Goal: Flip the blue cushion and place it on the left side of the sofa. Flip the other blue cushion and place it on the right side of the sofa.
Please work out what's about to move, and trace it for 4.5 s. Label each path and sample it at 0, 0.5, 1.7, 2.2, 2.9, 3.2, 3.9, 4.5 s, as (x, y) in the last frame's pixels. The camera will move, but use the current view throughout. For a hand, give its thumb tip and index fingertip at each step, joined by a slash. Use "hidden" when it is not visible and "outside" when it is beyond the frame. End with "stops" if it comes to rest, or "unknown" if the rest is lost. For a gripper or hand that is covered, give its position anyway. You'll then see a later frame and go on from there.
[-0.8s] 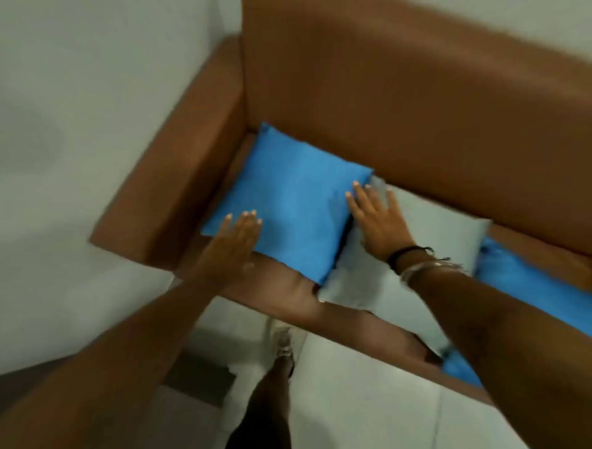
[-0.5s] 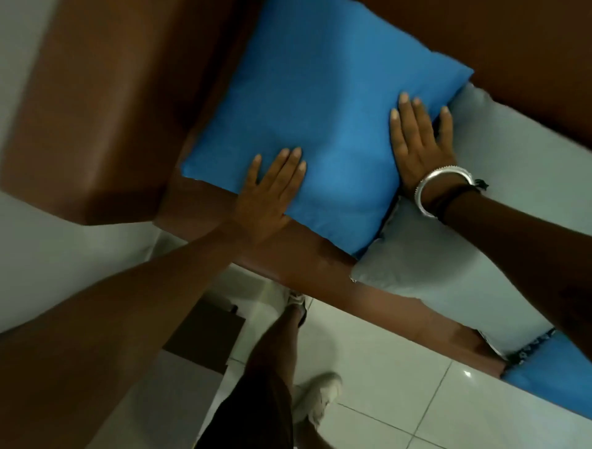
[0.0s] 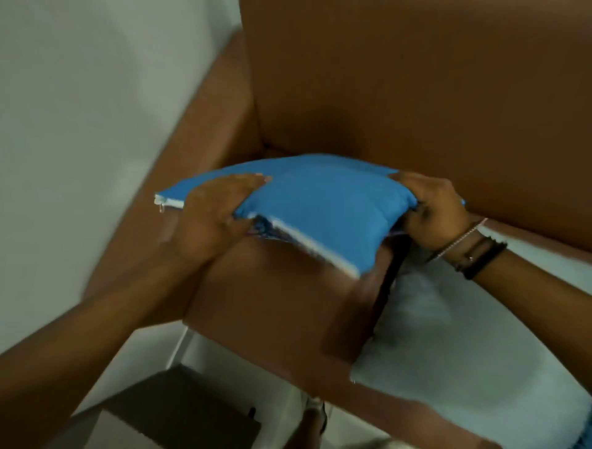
blue cushion with patterned side: (310, 204) (315, 77) (342, 88) stops
blue cushion with patterned side: (586, 437) (586, 437) (586, 437) (586, 437) outside outside outside outside
left hand: (270, 212)/(264, 181) (277, 4)/(264, 26) (352, 119)/(335, 75) (580, 405)/outside outside outside outside outside
right hand: (388, 204)/(378, 191) (373, 62)/(376, 57) (498, 116)/(511, 99) outside outside outside outside outside

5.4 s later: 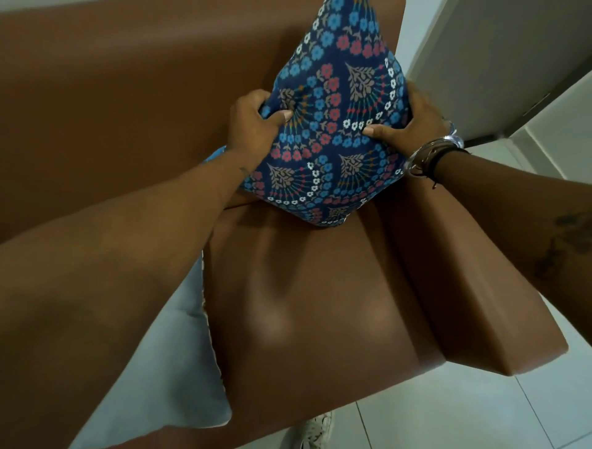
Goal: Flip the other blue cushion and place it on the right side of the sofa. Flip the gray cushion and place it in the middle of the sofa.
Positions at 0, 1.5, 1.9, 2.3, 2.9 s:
blue cushion with patterned side: (331, 125) (109, 162) stops
gray cushion with floral side: (162, 370) outside outside (10, 178) outside
left hand: (289, 110)/(278, 113) outside outside outside outside
right hand: (362, 123)/(397, 76) (11, 226)/(26, 227) (75, 127)/(87, 150) (92, 123)/(107, 146) (10, 138)/(68, 108)

